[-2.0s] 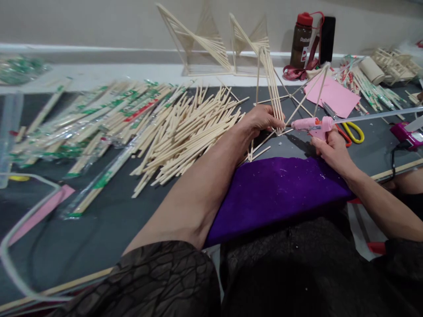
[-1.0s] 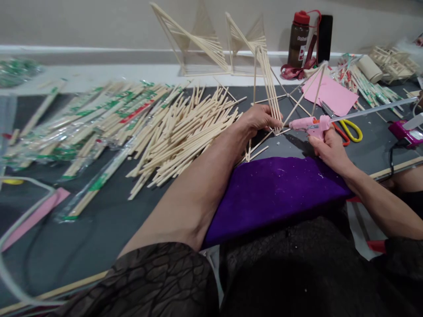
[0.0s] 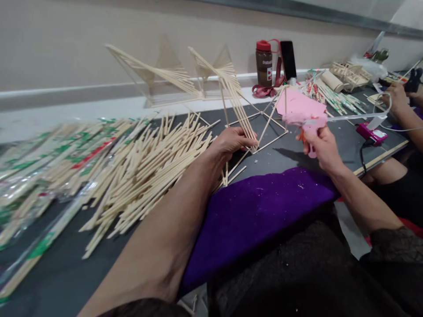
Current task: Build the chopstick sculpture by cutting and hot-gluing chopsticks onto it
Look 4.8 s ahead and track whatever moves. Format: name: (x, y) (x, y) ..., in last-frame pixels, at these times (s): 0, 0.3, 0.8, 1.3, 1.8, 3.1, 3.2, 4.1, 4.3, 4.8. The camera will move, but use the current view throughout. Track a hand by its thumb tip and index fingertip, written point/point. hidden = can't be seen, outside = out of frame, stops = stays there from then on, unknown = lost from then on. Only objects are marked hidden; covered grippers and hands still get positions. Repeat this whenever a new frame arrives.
pink hot glue gun: (309, 124) (331, 105) (318, 114) (319, 117) (319, 117) (319, 117) (319, 117) (319, 117) (319, 117) hidden
right hand: (305, 131)/(306, 130) (326, 105)/(327, 109) (320, 116)/(323, 117) (267, 148)/(264, 152) (259, 147)/(259, 149) (263, 148)/(259, 149) (261, 147)/(259, 149) (273, 130)/(275, 136) (275, 119)/(280, 130) (255, 56)/(253, 69)

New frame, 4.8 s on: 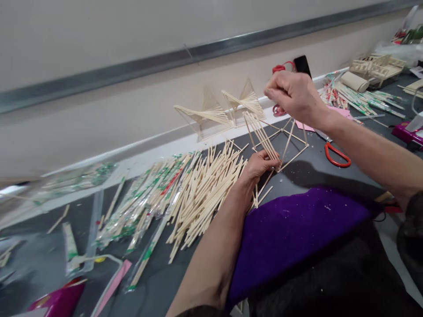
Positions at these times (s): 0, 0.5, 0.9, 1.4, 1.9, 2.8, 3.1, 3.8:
left hand: (281, 164)/(278, 158) (280, 164)/(276, 159) (279, 163)/(275, 159) (279, 162)/(274, 159) (280, 161)/(275, 159) (280, 161)/(275, 159) (280, 161)/(275, 158) (277, 157)/(275, 156)
right hand: (271, 91)/(271, 102) (256, 111)/(259, 108) (249, 119)/(253, 116) (249, 120)/(251, 123) (249, 120)/(251, 123) (245, 115)/(250, 121) (250, 121)/(253, 124) (258, 91)/(255, 93)

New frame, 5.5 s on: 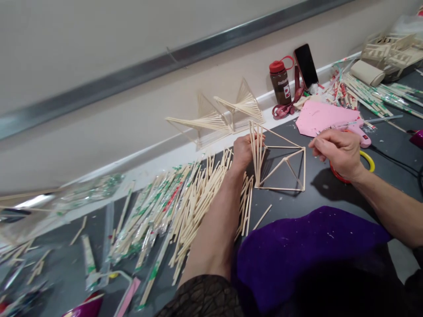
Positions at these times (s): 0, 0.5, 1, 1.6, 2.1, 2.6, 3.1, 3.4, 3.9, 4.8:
left hand: (265, 138)/(266, 139) (264, 138)/(261, 137) (269, 145)/(269, 141) (274, 147)/(273, 144) (274, 144)/(272, 144) (275, 144)/(272, 143) (273, 142)/(275, 139) (274, 142)/(275, 138) (273, 143)/(274, 140) (273, 142)/(273, 142)
right hand: (316, 143)/(311, 152) (308, 148)/(306, 155) (305, 149)/(304, 156) (280, 126)/(276, 132) (268, 126)/(273, 136) (268, 127)/(272, 136) (264, 126)/(271, 136) (273, 132)/(269, 136) (272, 130)/(269, 136) (266, 128)/(273, 137)

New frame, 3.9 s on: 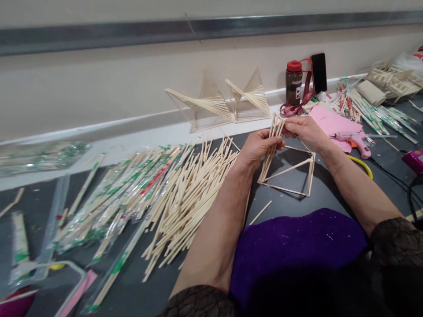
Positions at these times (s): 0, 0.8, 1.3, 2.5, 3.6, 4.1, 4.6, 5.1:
pink hot glue gun: (351, 138) (351, 138) hidden (363, 101) (322, 111) stops
right hand: (285, 127)/(279, 132) (281, 123)/(285, 134) (318, 110)/(314, 116) (357, 117)/(357, 115) (317, 119)/(321, 126) (317, 122)/(321, 127) (317, 124)/(321, 125) (317, 126)/(321, 128)

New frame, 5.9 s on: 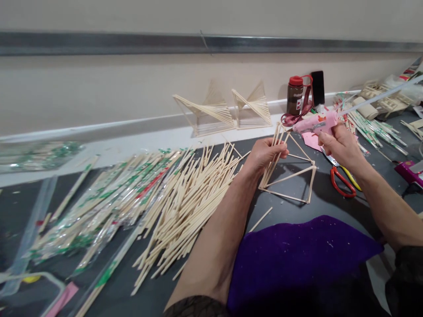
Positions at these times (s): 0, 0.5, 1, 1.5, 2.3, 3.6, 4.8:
pink hot glue gun: (320, 122) (330, 118) (333, 118) (323, 126) (320, 127) stops
right hand: (317, 134)/(321, 137) (338, 139)/(330, 128) (333, 143)/(328, 134) (320, 140)/(317, 142) (320, 143)/(320, 147) (318, 144)/(322, 148) (317, 144)/(320, 145)

